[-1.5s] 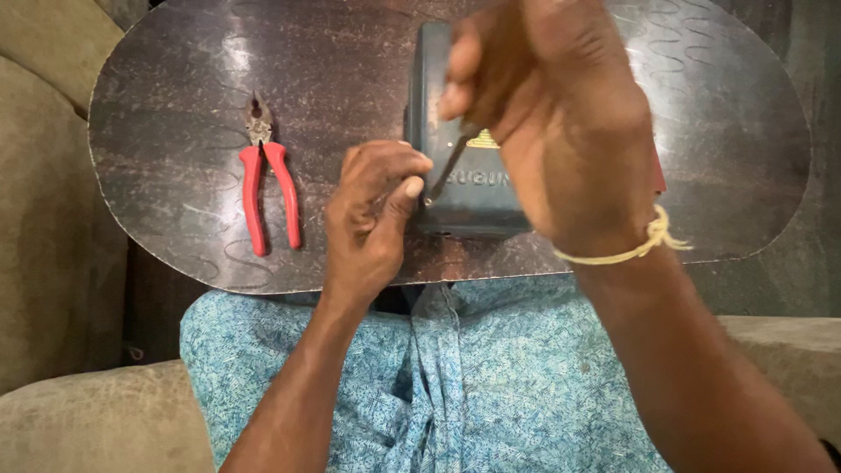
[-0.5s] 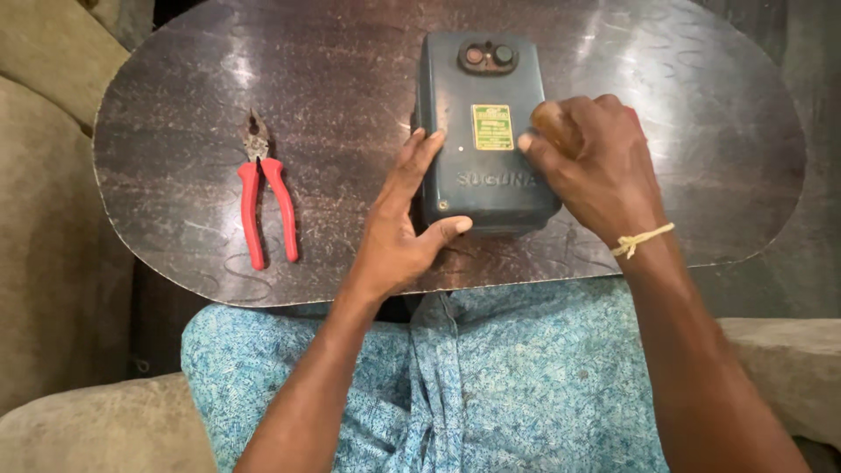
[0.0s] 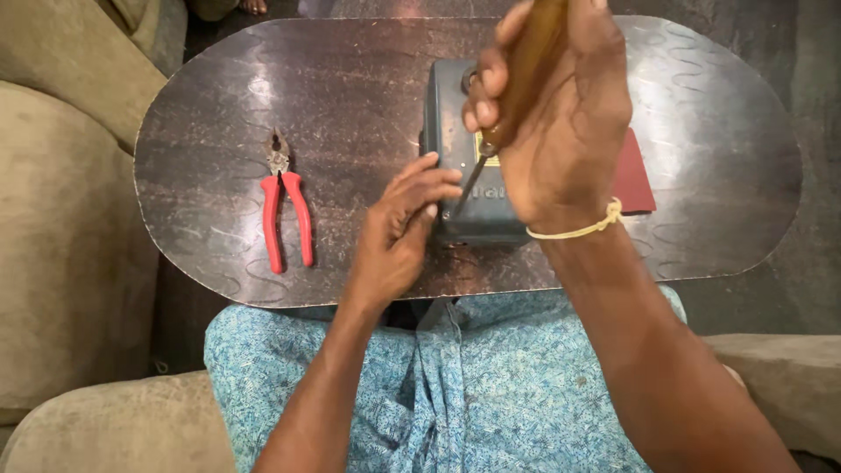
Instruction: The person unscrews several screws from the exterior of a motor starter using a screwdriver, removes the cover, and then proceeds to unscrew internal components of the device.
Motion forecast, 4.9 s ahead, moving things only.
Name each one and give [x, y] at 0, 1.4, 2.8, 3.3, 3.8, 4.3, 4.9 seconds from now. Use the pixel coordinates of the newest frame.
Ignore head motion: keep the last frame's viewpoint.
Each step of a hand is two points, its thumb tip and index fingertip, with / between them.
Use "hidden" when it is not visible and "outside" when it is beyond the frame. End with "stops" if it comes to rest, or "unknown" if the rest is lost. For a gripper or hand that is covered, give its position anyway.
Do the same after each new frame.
amber-handled screwdriver: [513, 105] [463, 141] [469, 135] [474, 133] [481, 133] [494, 113] [471, 137]
grey motor starter cover: [463, 142] [436, 151] [447, 147] [447, 147] [479, 197] [438, 151] [438, 151]
motor starter base with contactor: [481, 242] [470, 237] [494, 239] [502, 234] [493, 238] [474, 236] [474, 236]
left hand: [431, 211]/[456, 195] [451, 227]/[453, 185] [492, 236]/[465, 159] [486, 235]/[461, 163] [470, 223]/[455, 171] [459, 194]/[472, 171] [455, 194]/[461, 186]
right hand: [611, 10]/[519, 66] [499, 80]/[465, 94] [508, 25]/[453, 118] [531, 19]/[483, 113] [522, 17]/[475, 114] outside/[463, 110] [540, 3]/[448, 99]

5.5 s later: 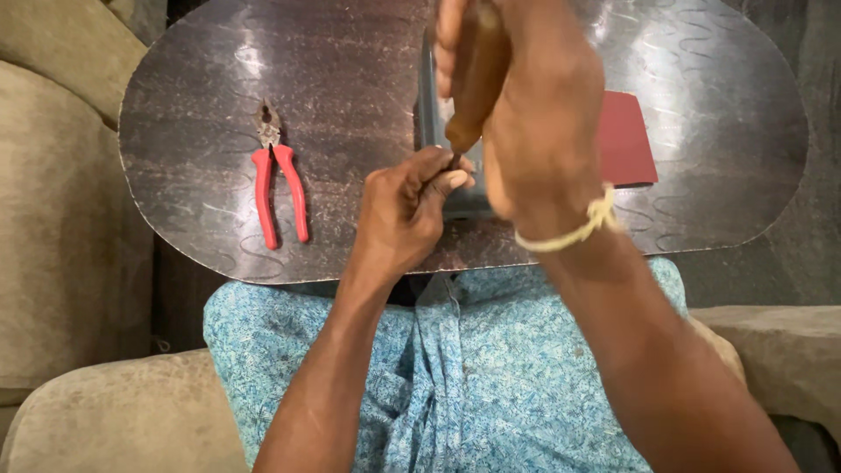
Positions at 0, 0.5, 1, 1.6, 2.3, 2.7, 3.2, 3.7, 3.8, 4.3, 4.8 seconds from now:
amber-handled screwdriver: [470, 112] [477, 109] [477, 94] [457, 112] [432, 92] [437, 99] [457, 87] [455, 94] [470, 93] [472, 85] [460, 83]
left hand: [460, 174]/[462, 160] [457, 173]/[461, 156] [450, 176]/[455, 154] [449, 171]/[447, 152] [455, 153]/[438, 154] [447, 155]/[447, 150] [441, 160]/[450, 152] [444, 159]/[451, 154] [448, 162]/[445, 157] [454, 160]/[450, 150] [458, 159]/[445, 159]
right hand: outside/[468, 64] outside/[461, 59] outside/[445, 61] outside/[443, 67] [440, 89]/[439, 41] [429, 89]/[424, 54] [429, 132]/[428, 62] [445, 149]/[439, 86] [436, 142]/[438, 86] [430, 128]/[440, 65] [432, 118]/[438, 63]

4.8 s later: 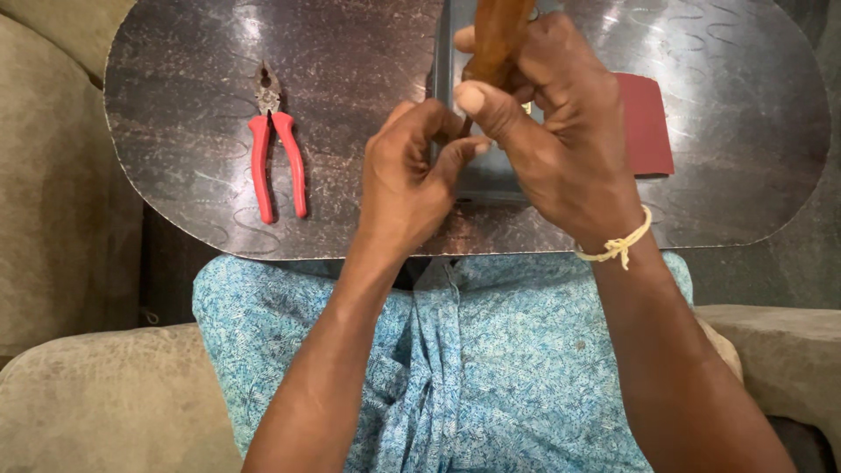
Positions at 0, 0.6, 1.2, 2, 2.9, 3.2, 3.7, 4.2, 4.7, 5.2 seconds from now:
amber-handled screwdriver: [490, 59] [468, 67] [493, 58] [577, 67] [563, 83] [557, 95] [552, 103] [536, 143] [674, 106] [656, 79]
grey motor starter cover: [523, 105] [523, 105] [523, 105] [502, 90] [502, 87] [493, 96] [491, 102] [484, 113] [477, 108] [457, 107]
motor starter base with contactor: [491, 198] [491, 198] [491, 198] [502, 198] [502, 193] [502, 202] [496, 211] [467, 229] [511, 174] [405, 189]
left hand: [475, 143]/[461, 142] [466, 142]/[468, 132] [471, 146]/[458, 148] [462, 158]/[442, 150] [456, 157]/[440, 151] [450, 164]/[432, 160] [455, 154]/[427, 181] [469, 145]/[428, 74] [467, 195]/[478, 87] [588, 145]/[594, 123]
right hand: [458, 94]/[468, 36] [473, 94]/[475, 26] [466, 86]/[471, 36] [551, 80]/[560, 43] [530, 101]/[560, 51] [522, 111]/[551, 60] [518, 118]/[550, 72] [513, 149]/[541, 115] [778, 7]/[720, 31] outside/[715, 43]

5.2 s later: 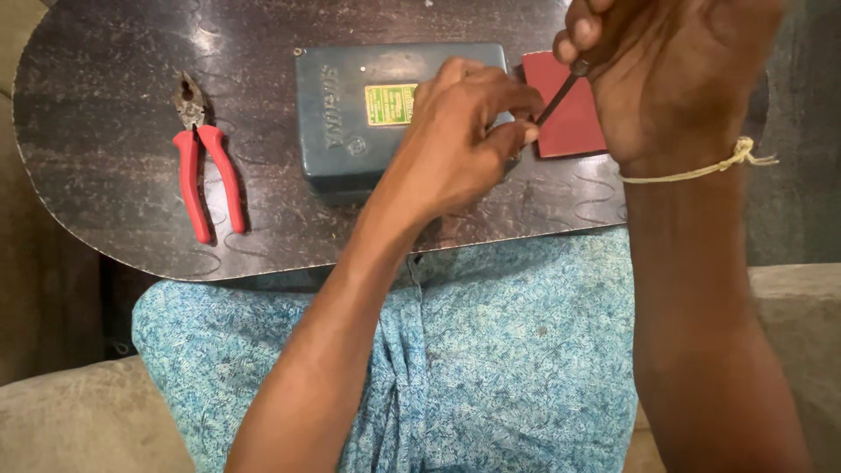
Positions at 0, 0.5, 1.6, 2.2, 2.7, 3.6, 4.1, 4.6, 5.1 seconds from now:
amber-handled screwdriver: [585, 63] [566, 65] [571, 78] [559, 80] [568, 80] [568, 72] [575, 61] stops
left hand: [529, 134]/[533, 111] [526, 132]/[525, 109] [509, 136]/[532, 113] [490, 153]/[515, 132] [511, 157]/[514, 132] [508, 158]/[510, 134] [492, 155]/[511, 135] [504, 154]/[513, 135] [511, 153]/[517, 133]
right hand: outside/[636, 23] outside/[599, 33] outside/[613, 50] outside/[608, 47] outside/[620, 44] outside/[619, 81] outside/[651, 82] outside/[649, 78] outside/[656, 60]

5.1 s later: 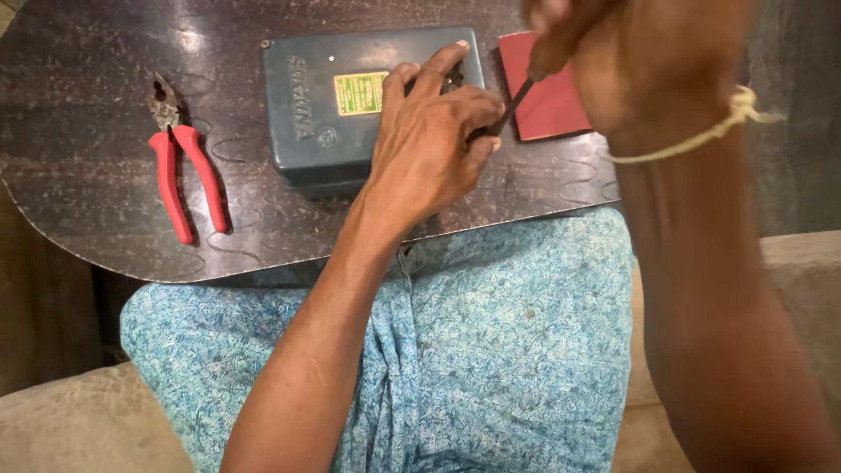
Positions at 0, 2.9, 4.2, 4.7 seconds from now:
amber-handled screwdriver: [553, 50] [533, 50] [530, 48] [543, 42]
motor starter base with contactor: [334, 189] [355, 183] stops
left hand: [493, 143]/[498, 123] [527, 100]/[517, 96] [525, 98]/[527, 75] [526, 97]/[531, 69]
right hand: outside/[629, 42] outside [505, 66]/[526, 59] [513, 57]/[534, 47]

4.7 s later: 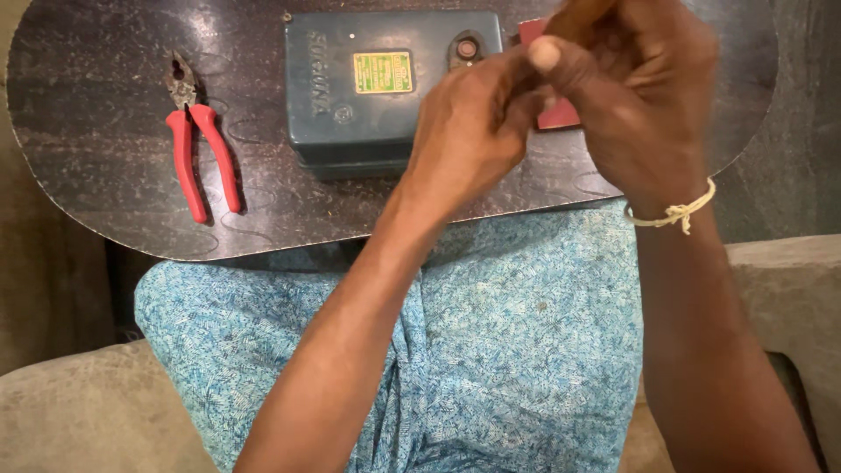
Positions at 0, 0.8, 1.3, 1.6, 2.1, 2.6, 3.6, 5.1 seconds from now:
amber-handled screwdriver: [570, 24] [580, 18] [567, 9] [589, 14] [659, 45] [631, 77] [642, 91] [642, 91]
grey motor starter cover: [393, 76] [393, 76] [393, 76] [393, 76] [393, 76] [399, 80] [436, 47] [277, 31]
motor starter base with contactor: [365, 169] [365, 169] [365, 169] [365, 169] [365, 169] [365, 169] [430, 152] [442, 132]
left hand: [542, 87]/[548, 58] [532, 103]/[522, 94] [533, 98]/[542, 76] [538, 105]/[533, 89] [496, 143]/[520, 120] [506, 145]/[510, 115] [457, 126]/outside outside
right hand: [533, 44]/[555, 34] [538, 37]/[544, 12] [540, 43]/outside [537, 51]/[534, 15] [643, 59]/[637, 73] [632, 93]/[647, 82] [507, 137]/[515, 85] [537, 98]/[527, 78]

